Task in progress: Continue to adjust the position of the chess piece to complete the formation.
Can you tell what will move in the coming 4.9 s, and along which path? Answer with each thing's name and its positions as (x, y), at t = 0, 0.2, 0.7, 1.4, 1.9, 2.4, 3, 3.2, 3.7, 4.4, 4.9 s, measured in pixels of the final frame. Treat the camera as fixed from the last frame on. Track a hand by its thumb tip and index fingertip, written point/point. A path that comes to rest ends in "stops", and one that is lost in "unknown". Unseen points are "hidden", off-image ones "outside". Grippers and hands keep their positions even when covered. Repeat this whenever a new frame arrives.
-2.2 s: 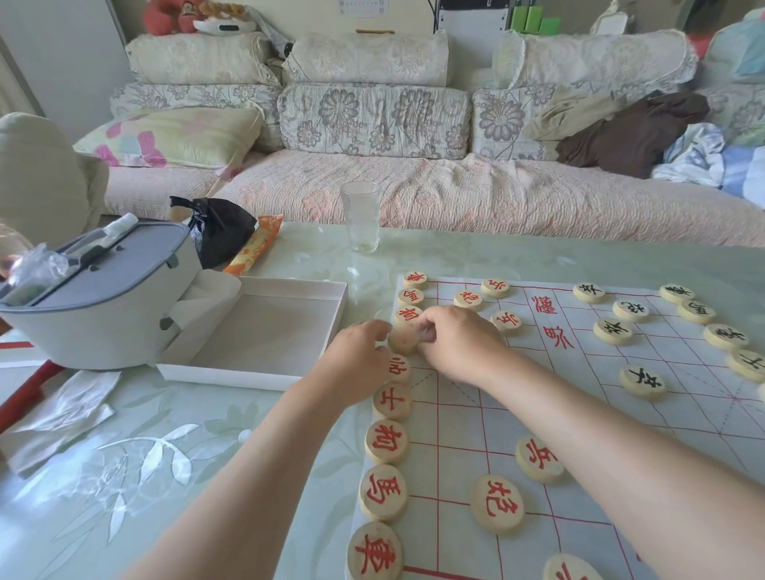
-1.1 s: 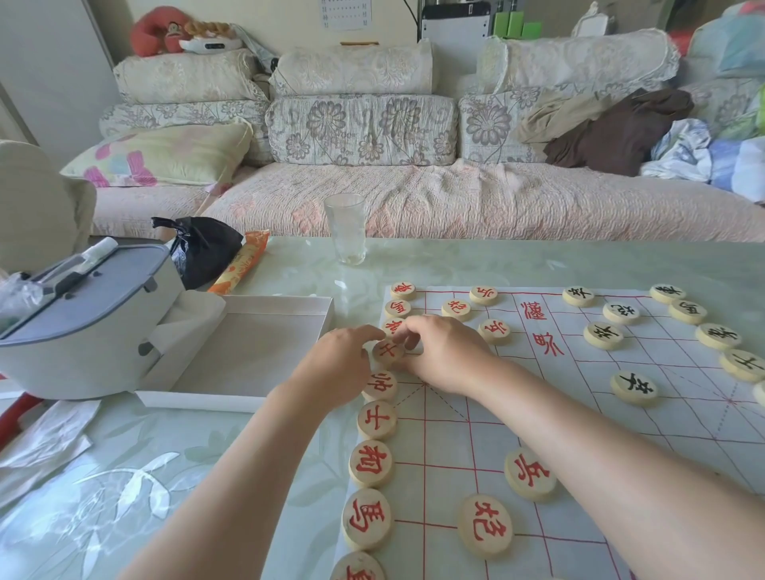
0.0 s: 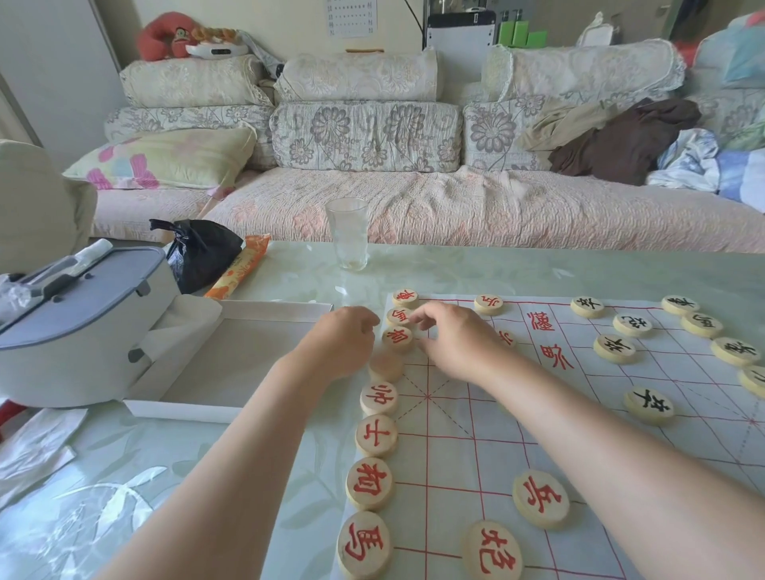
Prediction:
red chariot chess piece: (405, 297) (405, 297) (405, 297) (405, 297) (405, 297) (405, 297) (390, 270) (379, 272) (402, 276) (405, 297) (403, 297)
left hand: (364, 327)/(377, 318) (372, 333)/(387, 325) (367, 333)/(382, 318) (365, 312)/(389, 302) (363, 310)/(387, 303) (360, 293)/(378, 283) (374, 276)/(376, 272) (366, 270)/(373, 265) (366, 278)/(374, 275) (384, 311)/(388, 306) (385, 313)/(389, 307)
right hand: (420, 338)/(408, 319) (408, 340)/(399, 324) (403, 339)/(397, 317) (406, 312)/(405, 304) (403, 317)/(396, 310) (424, 293)/(395, 276) (374, 285)/(385, 260) (379, 297)/(370, 256) (398, 293)/(395, 268) (414, 302)/(395, 274) (407, 299)/(395, 270)

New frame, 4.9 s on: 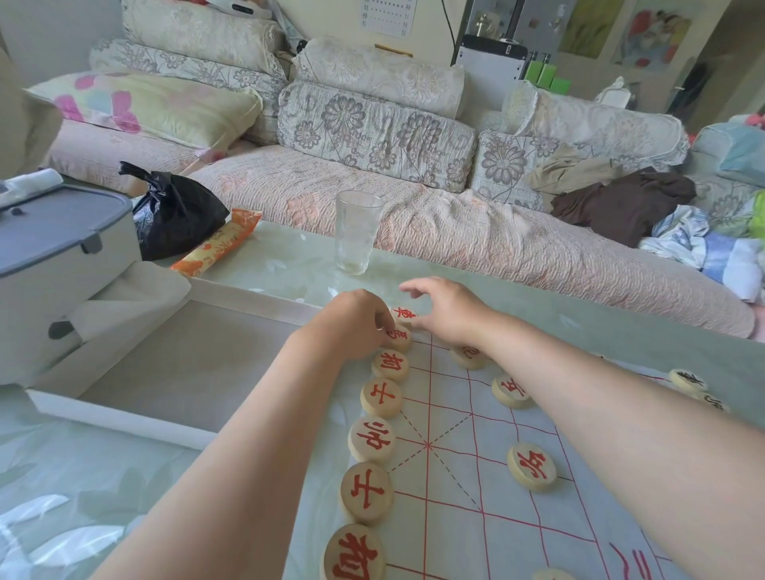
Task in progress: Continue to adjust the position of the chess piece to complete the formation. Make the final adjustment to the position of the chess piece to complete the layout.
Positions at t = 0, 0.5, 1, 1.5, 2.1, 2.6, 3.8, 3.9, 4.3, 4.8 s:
red soldier chess piece: (512, 390) (512, 390) (512, 390) (512, 390) (512, 390) (512, 390) (529, 347) (523, 348) (537, 359) (521, 385)
left hand: (387, 332)/(392, 325) (435, 335)/(447, 322) (458, 338)/(465, 323) (485, 349)/(473, 323) (485, 348)/(476, 323) (483, 351)/(471, 333) (522, 328)/(526, 333) (528, 327)/(521, 331) (531, 346)/(521, 338) (491, 357)/(495, 342)
right hand: (411, 320)/(402, 284) (481, 362)/(454, 335) (517, 337)/(504, 308) (483, 343)/(505, 334) (497, 340)/(488, 314) (490, 343)/(493, 310) (532, 368)/(520, 316) (526, 373)/(514, 322) (522, 385)/(510, 333) (505, 401)/(508, 360)

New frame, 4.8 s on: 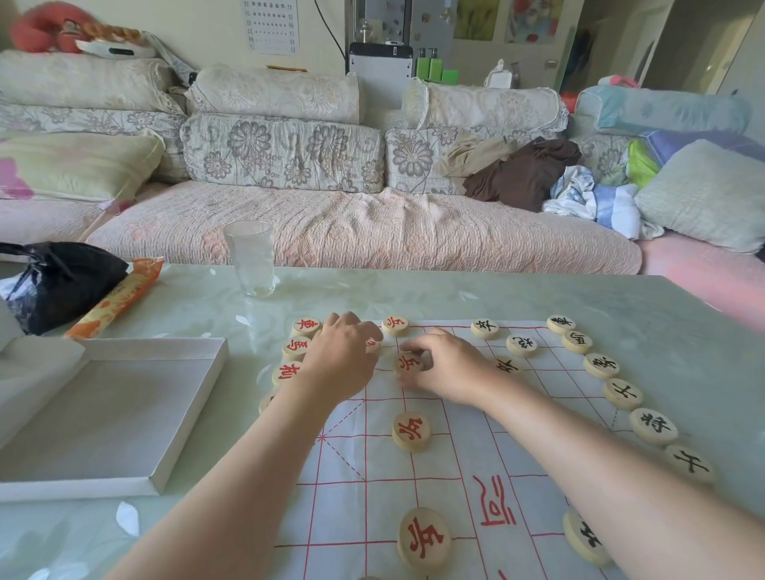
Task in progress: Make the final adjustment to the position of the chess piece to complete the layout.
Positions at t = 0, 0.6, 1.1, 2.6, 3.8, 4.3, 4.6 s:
red soldier chess piece: (411, 431) (411, 431) (411, 431) (411, 432) (418, 452) stops
left hand: (377, 346)/(381, 332) (392, 376)/(397, 357) (386, 377)/(397, 359) (396, 448)/(400, 408) (406, 528)/(420, 493) (417, 557)/(421, 492) (371, 455)/(390, 412)
right hand: (394, 381)/(398, 344) (398, 374)/(396, 354) (403, 380)/(405, 358) (418, 452)/(411, 422) (473, 528)/(432, 477) (450, 562)/(422, 487) (441, 446)/(434, 399)

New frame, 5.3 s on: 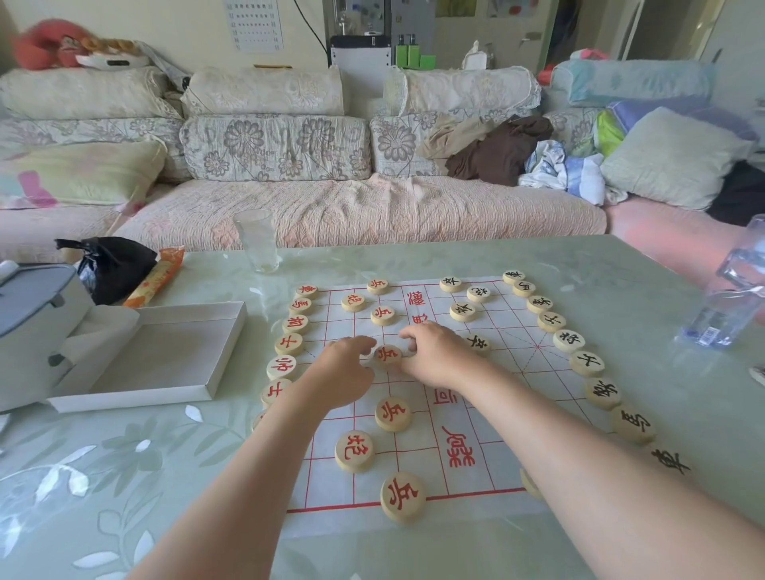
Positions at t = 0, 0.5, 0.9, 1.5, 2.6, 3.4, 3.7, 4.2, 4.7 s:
left hand: (364, 365)/(375, 338) (442, 372)/(458, 353) (494, 407)/(503, 392) (499, 412)/(499, 383) (556, 503)/(541, 451) (555, 502)/(538, 448) (555, 503)/(536, 454) (585, 462)/(573, 423) (668, 478)/(667, 441)
right hand: (386, 359)/(398, 332) (512, 365)/(492, 359) (526, 410)/(489, 379) (508, 416)/(500, 392) (552, 492)/(518, 421) (565, 443)/(543, 399) (556, 446)/(541, 419) (659, 428)/(629, 406) (679, 483)/(683, 436)

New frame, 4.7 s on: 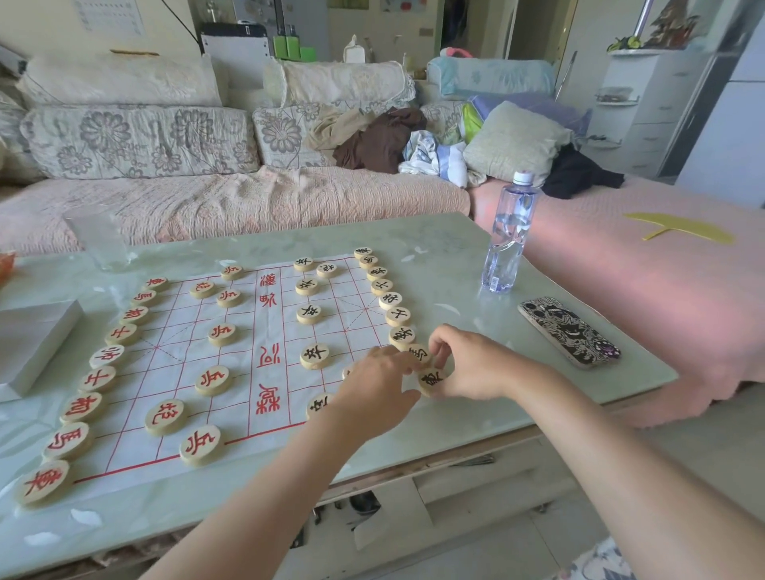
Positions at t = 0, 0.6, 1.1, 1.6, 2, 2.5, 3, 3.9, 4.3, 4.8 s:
left hand: (418, 389)/(424, 362) (426, 369)/(417, 353) (407, 353)/(414, 336) (405, 357)/(409, 344) (384, 337)/(390, 323) (391, 337)/(394, 323) (382, 323)/(385, 307) (380, 309)/(390, 300) (381, 317)/(388, 307) (371, 299)/(385, 289)
right hand: (422, 390)/(430, 356) (438, 377)/(430, 351) (428, 360)/(421, 341) (427, 362)/(415, 342) (438, 326)/(418, 317) (413, 333)/(404, 320) (429, 315)/(414, 305) (412, 316)/(402, 307) (408, 317)/(397, 307) (403, 297)/(399, 287)

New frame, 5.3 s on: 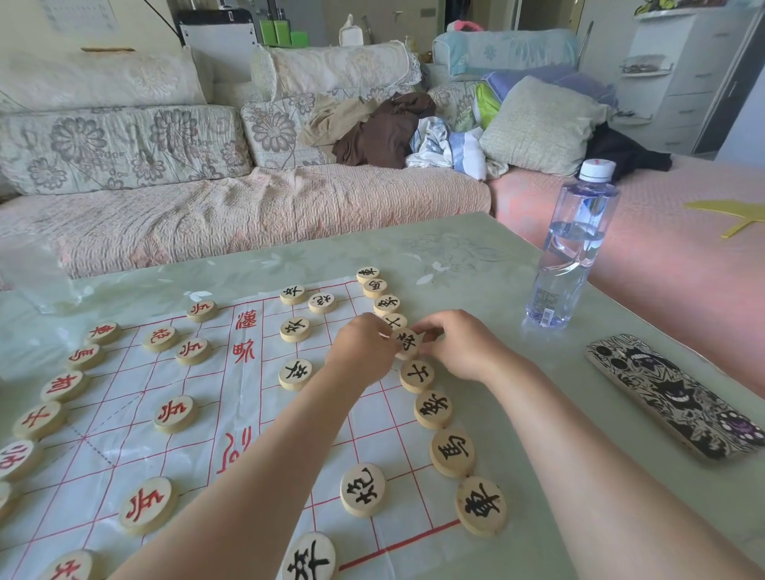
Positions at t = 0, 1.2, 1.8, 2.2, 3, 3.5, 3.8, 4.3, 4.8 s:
black advisor chess piece: (394, 323) (394, 323) (394, 323) (394, 323) (395, 322) (392, 305) (388, 295) (390, 286) (394, 317)
left hand: (395, 337)/(391, 331) (376, 341)/(388, 337) (380, 345)/(394, 351) (359, 323)/(375, 315) (372, 320)/(381, 309) (384, 295)/(388, 290) (388, 273)/(383, 282) (384, 287)/(385, 282) (390, 308)/(389, 309)
right hand: (410, 347)/(406, 336) (409, 347)/(396, 329) (422, 341)/(409, 327) (422, 315)/(409, 309) (405, 326)/(397, 314) (398, 315)/(397, 301) (404, 288)/(393, 280) (398, 291)/(391, 273) (404, 320)/(393, 301)

